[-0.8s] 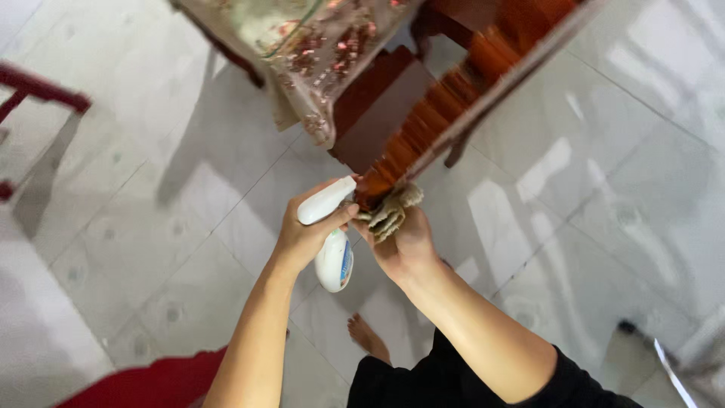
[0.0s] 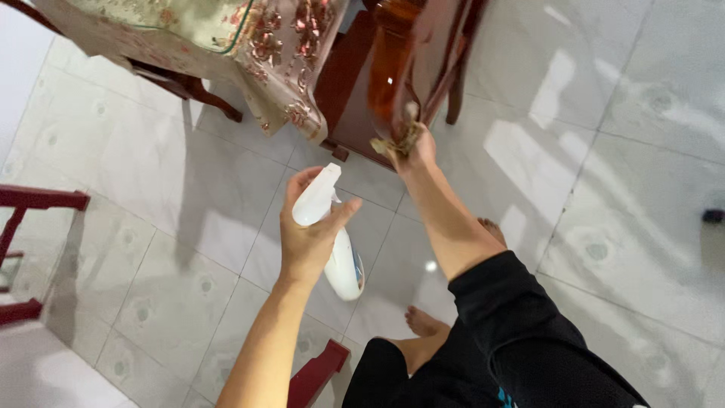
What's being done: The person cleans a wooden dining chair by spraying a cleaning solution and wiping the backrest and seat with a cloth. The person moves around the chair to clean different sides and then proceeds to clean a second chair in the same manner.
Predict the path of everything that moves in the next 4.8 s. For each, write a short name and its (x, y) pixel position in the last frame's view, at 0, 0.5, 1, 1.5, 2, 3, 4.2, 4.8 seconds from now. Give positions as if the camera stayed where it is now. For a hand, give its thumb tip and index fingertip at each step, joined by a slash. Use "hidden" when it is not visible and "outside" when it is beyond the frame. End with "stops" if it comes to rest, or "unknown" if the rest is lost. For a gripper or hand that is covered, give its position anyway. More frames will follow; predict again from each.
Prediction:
white spray bottle: (333, 236) (351, 235) (325, 219) (304, 221) (371, 229) (436, 185) (360, 181) (360, 178)
beige cleaning cloth: (400, 139) (374, 73) (395, 135) (401, 144) (423, 108) (386, 73) (399, 102) (389, 94)
left hand: (355, 207)/(331, 181) (367, 217)/(346, 179) (338, 183)/(330, 150) (312, 186)/(315, 164) (386, 185)/(382, 165) (413, 136)/(407, 146) (337, 141)/(333, 141) (337, 134)/(332, 132)
right hand: (415, 120)/(400, 115) (417, 63)/(391, 48) (407, 111)/(393, 109) (400, 112)/(386, 119) (482, 87)/(455, 87) (408, 26)/(370, 29) (401, 82)/(381, 75) (396, 72)/(375, 61)

